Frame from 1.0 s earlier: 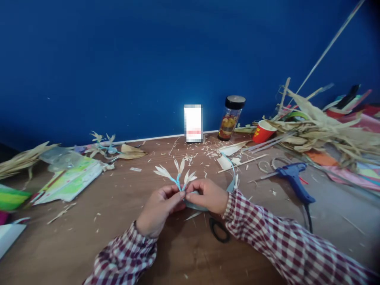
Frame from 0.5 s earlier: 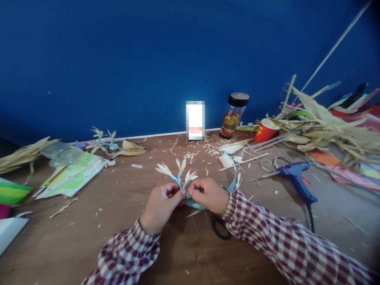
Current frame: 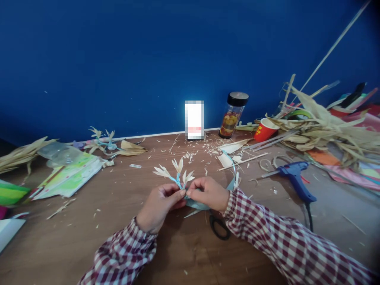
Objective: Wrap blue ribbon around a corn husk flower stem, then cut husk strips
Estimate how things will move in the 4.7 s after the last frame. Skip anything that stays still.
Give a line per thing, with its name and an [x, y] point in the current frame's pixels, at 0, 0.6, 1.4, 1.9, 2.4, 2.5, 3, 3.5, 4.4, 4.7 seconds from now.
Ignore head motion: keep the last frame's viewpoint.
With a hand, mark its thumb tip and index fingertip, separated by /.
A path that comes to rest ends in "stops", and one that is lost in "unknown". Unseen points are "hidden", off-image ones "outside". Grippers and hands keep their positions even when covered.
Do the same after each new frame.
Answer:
corn husk flower stem: [179, 181] [182, 181] [180, 179] [182, 180] [180, 180] [180, 180] [182, 176] stops
light blue ribbon: [198, 205] [198, 207] [199, 206] [199, 205] [198, 205] [198, 205] [199, 206] [200, 206] [190, 203] [198, 204]
left hand: [188, 192]/[187, 192] [188, 192]/[190, 187] [187, 195]/[187, 186] [188, 195]/[188, 188] [189, 194]/[185, 191] [189, 194]/[184, 192] [188, 192]/[186, 184] [190, 190]/[190, 188] [185, 189]/[185, 189] [188, 190]/[188, 193]
right hand: [188, 193]/[191, 197] [190, 196]/[191, 197] [188, 191]/[191, 195] [188, 192]/[190, 194] [189, 192]/[189, 196] [189, 191]/[189, 196] [190, 190]/[191, 193] [189, 187]/[189, 191] [188, 191]/[185, 191] [187, 187]/[186, 184]

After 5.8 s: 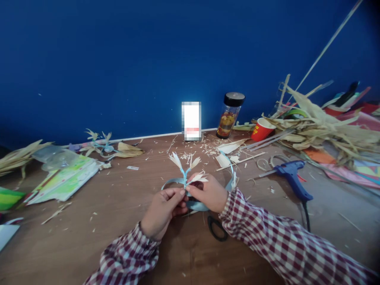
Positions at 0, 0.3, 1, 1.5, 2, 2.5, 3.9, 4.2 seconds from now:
corn husk flower stem: [185, 177] [185, 177] [184, 177] [186, 176] [180, 176] [178, 177] [176, 184] [176, 184]
light blue ribbon: [198, 207] [199, 206] [194, 206] [191, 205] [187, 204] stops
left hand: [187, 190]/[189, 196] [189, 192]/[190, 195] [185, 192]/[187, 191] [184, 194]/[189, 187] [183, 191]/[185, 188] [183, 193]/[182, 190] [182, 196]/[183, 198] [185, 196]/[183, 200]
right hand: [188, 186]/[187, 189] [189, 186]/[187, 187] [190, 190]/[190, 196] [187, 188]/[188, 197] [187, 191]/[183, 192] [185, 195]/[182, 196] [184, 197]/[186, 206] [186, 197]/[185, 204]

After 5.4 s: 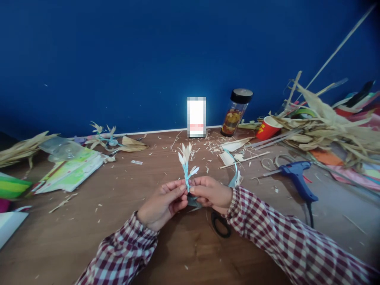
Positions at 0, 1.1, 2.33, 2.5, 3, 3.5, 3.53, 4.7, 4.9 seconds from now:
corn husk flower stem: [186, 174] [185, 172] [187, 174] [187, 173] [191, 172] [185, 171] [185, 172] [177, 168] [180, 170]
light blue ribbon: [194, 202] [193, 199] [199, 204] [200, 203] [203, 206] [200, 204] [200, 204] [194, 203] [197, 203]
left hand: [187, 187]/[190, 182] [190, 185]/[191, 186] [191, 187]/[192, 187] [193, 186]/[193, 187] [192, 186]/[193, 182] [190, 186]/[189, 179] [191, 186]/[190, 180] [183, 182]/[179, 177] [184, 183]/[181, 177]
right hand: [187, 190]/[190, 194] [188, 189]/[191, 194] [186, 184]/[187, 185] [186, 185]/[186, 185] [190, 178]/[188, 179] [188, 186]/[189, 186] [188, 187]/[189, 186] [198, 177]/[199, 180] [192, 176]/[194, 176]

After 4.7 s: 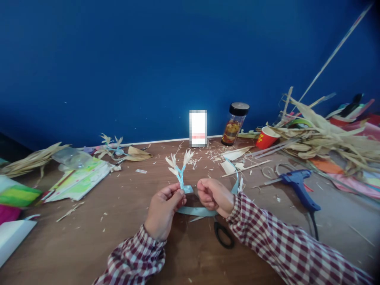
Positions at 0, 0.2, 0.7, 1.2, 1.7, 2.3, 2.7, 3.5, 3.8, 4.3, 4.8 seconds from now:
corn husk flower stem: [181, 177] [183, 179] [185, 179] [149, 169] [132, 166] [152, 168] [180, 175] [187, 180] [188, 180] stops
light blue ribbon: [198, 211] [200, 211] [200, 214] [196, 166] [210, 150] [193, 171] [209, 166] stops
left hand: [187, 191]/[183, 185] [187, 191]/[185, 186] [187, 191]/[185, 185] [156, 178]/[153, 176] [141, 176]/[137, 174] [160, 179]/[156, 176] [186, 192]/[184, 185] [190, 194]/[183, 183] [190, 194]/[181, 181] [193, 195]/[191, 192] [192, 195]/[191, 195]
right hand: [201, 185]/[202, 189] [195, 184]/[197, 185] [190, 192]/[190, 194] [220, 166]/[227, 167] [264, 129]/[272, 131] [246, 133]/[245, 140] [190, 178]/[183, 177] [189, 189]/[191, 194] [188, 191]/[191, 195] [191, 185]/[195, 189] [190, 187]/[193, 191]

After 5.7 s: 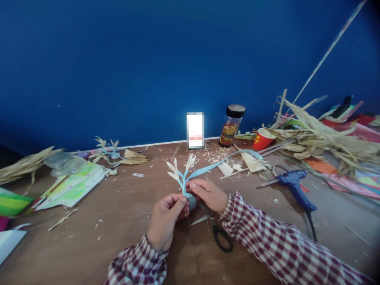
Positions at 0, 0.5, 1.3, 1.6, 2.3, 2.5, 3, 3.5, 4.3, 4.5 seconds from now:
corn husk flower stem: [183, 184] [183, 183] [184, 185] [184, 186] [184, 188] [182, 183] [161, 174] [166, 177] [179, 188] [175, 191]
light blue ribbon: [204, 169] [203, 170] [207, 169] [207, 169] [210, 167] [207, 169] [200, 176] [208, 179] [231, 186] [228, 186]
left hand: [189, 198]/[187, 202] [188, 197]/[187, 199] [188, 198]/[186, 200] [187, 198]/[186, 199] [183, 200]/[185, 200] [185, 196]/[184, 197] [168, 187]/[167, 189] [172, 191]/[171, 192] [180, 207]/[177, 199] [175, 211]/[174, 206]
right hand: [190, 185]/[183, 190] [189, 187]/[190, 195] [189, 193]/[190, 196] [188, 195]/[188, 198] [186, 198]/[184, 201] [189, 192]/[188, 195] [210, 181]/[211, 181] [239, 164]/[233, 160] [178, 194]/[182, 197] [175, 200]/[178, 201]

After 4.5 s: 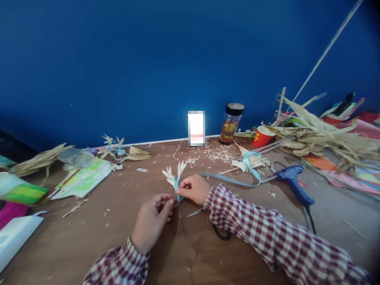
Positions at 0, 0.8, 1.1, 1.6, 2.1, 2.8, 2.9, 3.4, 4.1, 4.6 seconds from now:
left hand: [176, 202]/[175, 198] [182, 211]/[186, 203] [190, 208]/[193, 203] [190, 213]/[195, 208] [172, 193]/[174, 198] [176, 189]/[174, 193] [177, 189]/[174, 192] [174, 195]/[179, 193] [178, 203]/[181, 194] [179, 203]/[180, 195]
right hand: [176, 192]/[180, 193] [191, 200]/[195, 206] [192, 200]/[196, 209] [190, 207]/[197, 216] [193, 199]/[189, 198] [188, 205]/[188, 204] [188, 203]/[183, 200] [190, 204]/[185, 198] [191, 204]/[185, 198] [191, 204]/[189, 199]

